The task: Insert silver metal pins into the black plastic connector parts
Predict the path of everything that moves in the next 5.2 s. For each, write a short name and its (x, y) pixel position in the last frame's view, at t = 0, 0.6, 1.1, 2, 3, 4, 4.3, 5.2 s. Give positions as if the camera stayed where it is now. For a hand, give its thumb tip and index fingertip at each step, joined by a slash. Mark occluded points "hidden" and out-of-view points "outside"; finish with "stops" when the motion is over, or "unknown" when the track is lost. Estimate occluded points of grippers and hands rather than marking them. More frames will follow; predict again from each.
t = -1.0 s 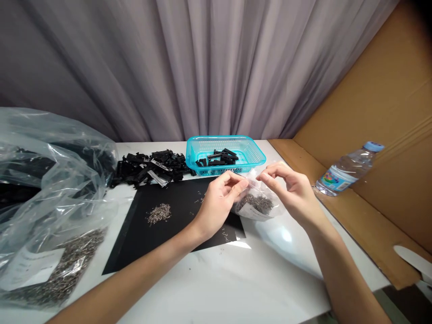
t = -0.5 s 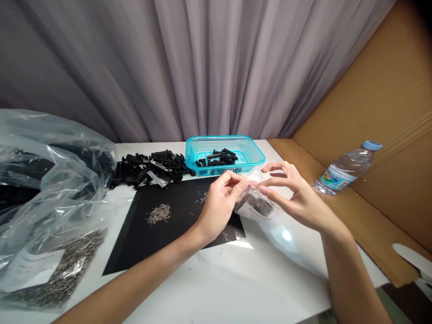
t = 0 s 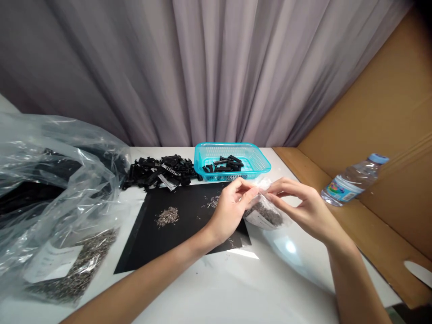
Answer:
small clear bag of metal pins: (266, 209) (267, 211) (270, 207) (285, 188) (290, 171) (284, 173) stops
left hand: (264, 189)/(259, 194) (264, 191)/(263, 195) (271, 223)/(271, 196) (248, 202)/(252, 187) (207, 236)/(198, 234) (209, 243)/(204, 243) (209, 243)/(205, 245) (201, 241)/(192, 242)
right hand: (270, 197)/(268, 201) (276, 195)/(271, 194) (282, 184)/(275, 182) (303, 173)/(309, 161) (295, 165)/(295, 164) (225, 259)/(228, 230) (226, 236)/(232, 222) (239, 255)/(236, 224)

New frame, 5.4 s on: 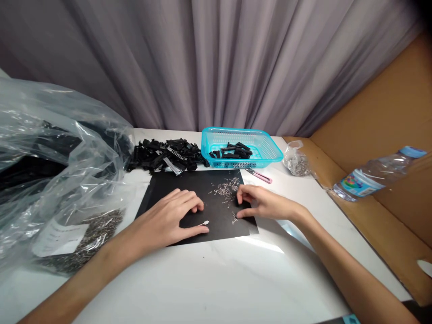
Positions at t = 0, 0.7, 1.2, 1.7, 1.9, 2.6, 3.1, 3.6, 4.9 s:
left hand: (207, 227)/(199, 214) (221, 234)/(220, 202) (220, 227)/(218, 197) (216, 222)/(225, 202) (216, 223)/(227, 204) (217, 221)/(220, 200) (209, 226)/(195, 224) (208, 227)/(194, 229) (209, 227)/(196, 230)
right hand: (236, 219)/(242, 206) (237, 210)/(242, 200) (241, 192)/(234, 180) (245, 184)/(239, 180) (241, 188)/(236, 184) (233, 182)/(225, 176) (224, 191)/(215, 181) (226, 194)/(226, 198) (226, 206)/(220, 199)

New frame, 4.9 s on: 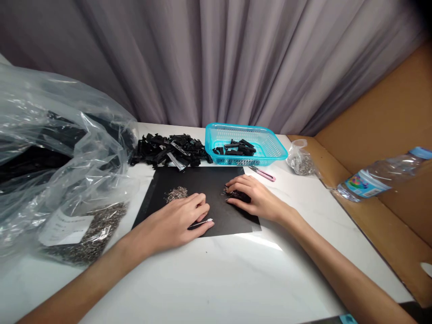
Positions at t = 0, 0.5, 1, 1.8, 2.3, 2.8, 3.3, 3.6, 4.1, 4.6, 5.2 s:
thin white-tipped metal tool: (201, 222) (201, 222) (201, 222) (201, 222) (206, 224) (194, 233) (195, 231) (192, 233) (196, 214) (208, 205) (181, 220)
left hand: (211, 222)/(198, 225) (211, 222)/(199, 224) (211, 222)/(198, 224) (210, 220)/(198, 224) (207, 225)/(194, 227) (196, 227)/(188, 232) (204, 214)/(203, 218) (164, 177)/(164, 180) (173, 176)/(178, 168) (159, 169)/(174, 169) (189, 178)/(190, 161)
right hand: (229, 202)/(222, 195) (230, 206)/(223, 198) (228, 200)/(222, 183) (240, 196)/(235, 177) (238, 193)/(236, 181) (237, 189)/(238, 183) (221, 215)/(215, 210) (212, 225)/(204, 223) (215, 217)/(208, 214) (219, 206)/(211, 206) (192, 224)/(182, 207)

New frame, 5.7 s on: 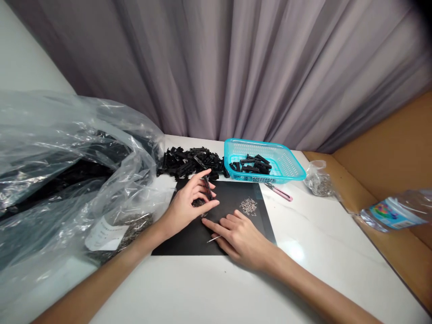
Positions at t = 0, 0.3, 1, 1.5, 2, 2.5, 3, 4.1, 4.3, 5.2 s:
thin white-tipped metal tool: (214, 238) (219, 236) (223, 245) (231, 222) (235, 219) (237, 221) (233, 234) (234, 235) (236, 231) (244, 219)
black plastic connector: (209, 188) (210, 190) (211, 196) (216, 204) (221, 213) (221, 211) (223, 217) (225, 220) (225, 218) (227, 214)
left hand: (217, 200)/(212, 172) (216, 202)/(210, 172) (219, 207)/(215, 180) (221, 215)/(222, 188) (225, 224)/(229, 196) (225, 223)/(230, 191) (225, 225)/(236, 196) (226, 224)/(236, 201) (225, 224)/(236, 201) (227, 225)/(232, 198)
right hand: (216, 237)/(205, 223) (220, 234)/(212, 222) (221, 245)/(211, 227) (234, 225)/(228, 227) (235, 219)/(230, 211) (237, 222)/(234, 224) (233, 232)/(226, 232) (235, 235)/(228, 237) (233, 235)/(229, 233) (235, 228)/(231, 222)

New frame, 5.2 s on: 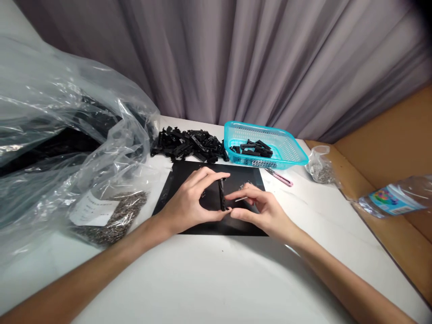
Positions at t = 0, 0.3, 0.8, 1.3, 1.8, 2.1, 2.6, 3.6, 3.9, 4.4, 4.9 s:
thin white-tipped metal tool: (240, 199) (259, 193) (237, 198) (236, 201) (231, 206) (232, 205) (270, 182) (271, 199) (255, 211) (262, 192) hidden
black plastic connector: (222, 194) (220, 192) (220, 195) (221, 195) (221, 197) (221, 196) (222, 194) (223, 197) (223, 198) (229, 208) (230, 208)
left hand: (222, 206)/(229, 177) (226, 208)/(224, 176) (226, 209)/(222, 185) (226, 209)/(222, 186) (225, 210)/(222, 188) (225, 210)/(221, 187) (228, 212)/(224, 184) (228, 214)/(227, 186) (228, 214)/(227, 186) (235, 228)/(233, 197) (236, 228)/(234, 197)
right hand: (231, 207)/(227, 203) (255, 187)/(236, 188) (240, 197)/(237, 201) (238, 199)/(234, 204) (233, 205)/(229, 209) (233, 204)/(228, 209) (265, 180)/(258, 185) (267, 216)/(253, 209) (255, 205)/(250, 211) (247, 192)/(243, 193) (244, 197)/(243, 196)

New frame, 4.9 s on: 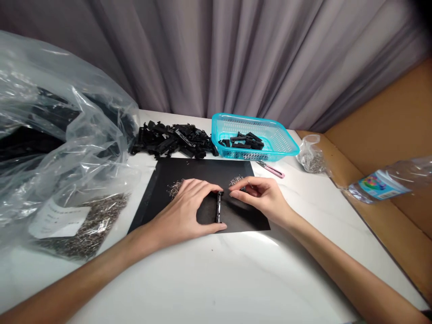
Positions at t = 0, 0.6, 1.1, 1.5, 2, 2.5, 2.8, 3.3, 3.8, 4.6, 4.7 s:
thin white-tipped metal tool: hidden hidden hidden hidden hidden hidden (228, 211) (238, 203) (248, 194) (229, 190) (229, 190)
right hand: (232, 194)/(232, 194) (231, 194)/(225, 195) (228, 191)/(224, 189) (226, 191)/(223, 192) (224, 193)/(223, 196) (225, 193)/(223, 196) (228, 197)/(216, 196) (228, 195)/(218, 195) (254, 171)/(239, 199) (231, 185)/(225, 190) (232, 185)/(224, 191)

